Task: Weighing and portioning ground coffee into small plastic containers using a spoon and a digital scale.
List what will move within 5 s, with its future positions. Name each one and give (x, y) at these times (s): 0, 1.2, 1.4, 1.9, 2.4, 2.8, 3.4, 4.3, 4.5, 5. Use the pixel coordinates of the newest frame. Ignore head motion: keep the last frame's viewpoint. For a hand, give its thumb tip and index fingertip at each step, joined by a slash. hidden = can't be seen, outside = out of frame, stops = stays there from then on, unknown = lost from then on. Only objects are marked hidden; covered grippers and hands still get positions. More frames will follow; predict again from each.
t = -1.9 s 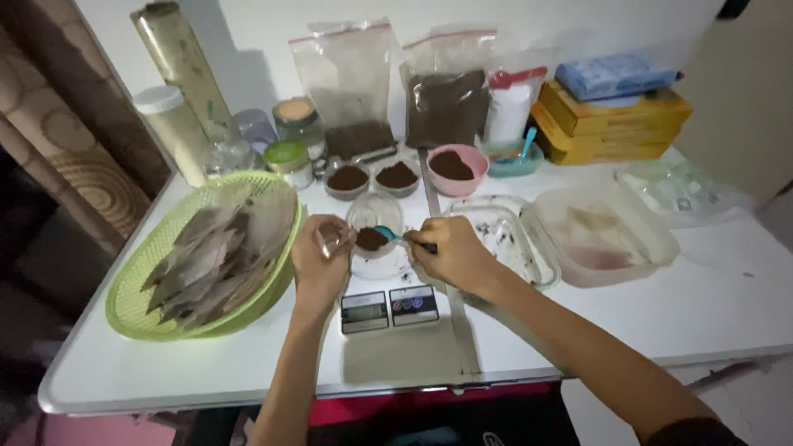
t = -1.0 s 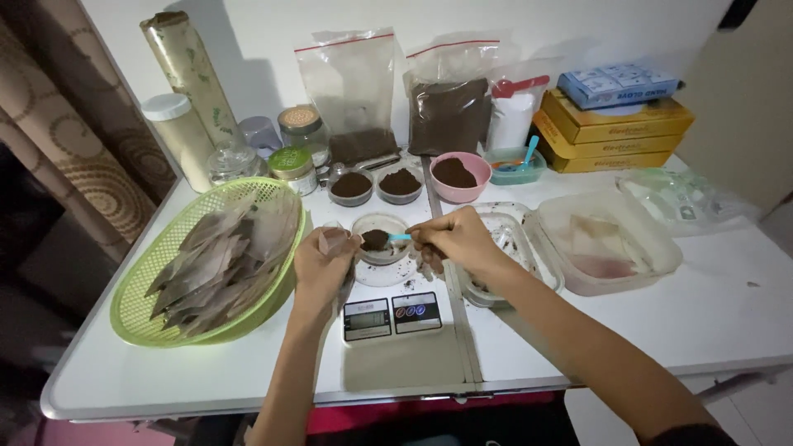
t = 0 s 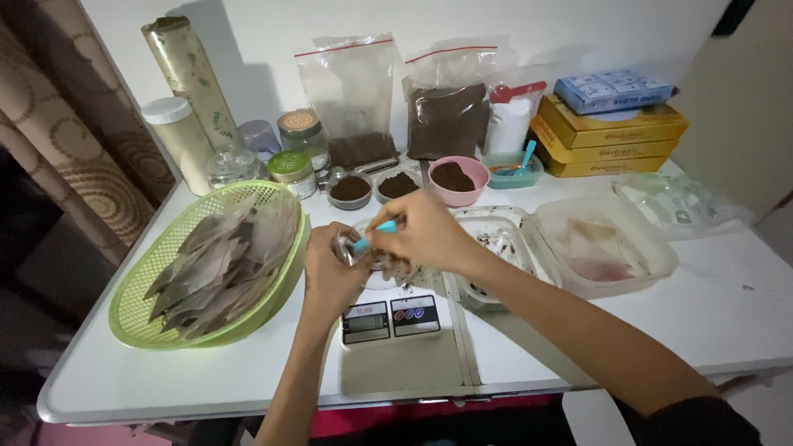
turquoise plastic spoon: (378, 233) (394, 238) (394, 235) (406, 230) (394, 246) (386, 257) (390, 251) (377, 238) (366, 242) (352, 255)
left hand: (366, 255)/(355, 241) (361, 247)/(357, 238) (360, 247)/(353, 241) (360, 246)/(352, 241) (359, 244)/(355, 242) (357, 241)/(350, 242) (356, 247)/(350, 255) (366, 252)/(348, 239) (369, 254)/(350, 237) (363, 256)/(353, 236)
right hand: (365, 249)/(364, 243) (409, 253)/(401, 250) (407, 246)/(401, 245) (418, 243)/(411, 241) (400, 258)/(402, 264) (394, 267)/(387, 260) (404, 253)/(400, 254) (399, 235)/(393, 238) (382, 239)/(378, 247) (374, 260)/(363, 255)

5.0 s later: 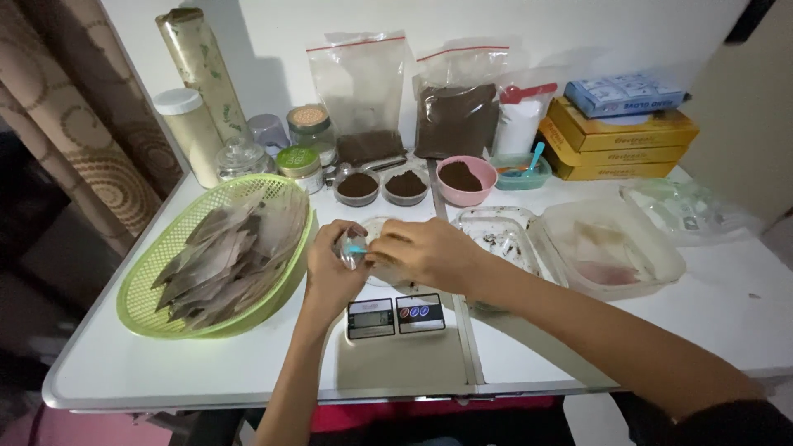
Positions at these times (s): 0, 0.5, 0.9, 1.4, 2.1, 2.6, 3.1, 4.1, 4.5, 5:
turquoise plastic spoon: (364, 250) (466, 185) (541, 169) (531, 170) stops
small clear zip bag: (351, 251) (341, 246) (343, 251) (340, 250) (361, 256) (347, 249) (359, 248) (341, 242) (349, 244) (383, 250)
clear plastic weighing bowl: (382, 237) (382, 237) (382, 237) (382, 237) (423, 246) (401, 233) (365, 224) (399, 244) stops
left hand: (372, 252)/(363, 232) (359, 243)/(349, 237) (364, 243)/(357, 238) (362, 241)/(356, 238) (389, 240)/(384, 239) (367, 234)/(362, 232) (380, 254)/(368, 242) (346, 228)/(331, 230) (352, 223)/(352, 227) (382, 216)/(386, 215)
right hand: (384, 256)/(373, 251) (485, 186)/(483, 183) (556, 165)/(557, 171) (530, 159)/(543, 164) (435, 281)/(406, 202) (409, 268)/(384, 188) (386, 258)/(342, 203) (381, 267)/(406, 206) (398, 249)/(397, 192) (394, 220)/(395, 213)

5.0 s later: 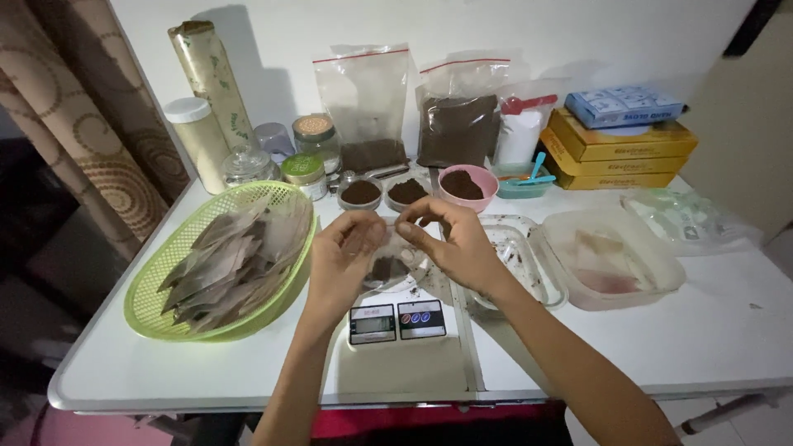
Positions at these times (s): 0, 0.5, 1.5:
left hand: (385, 224)/(388, 223) (401, 243)/(402, 236) (373, 240)/(376, 239)
right hand: (396, 228)/(398, 222) (401, 232)/(404, 233) (431, 228)/(434, 232)

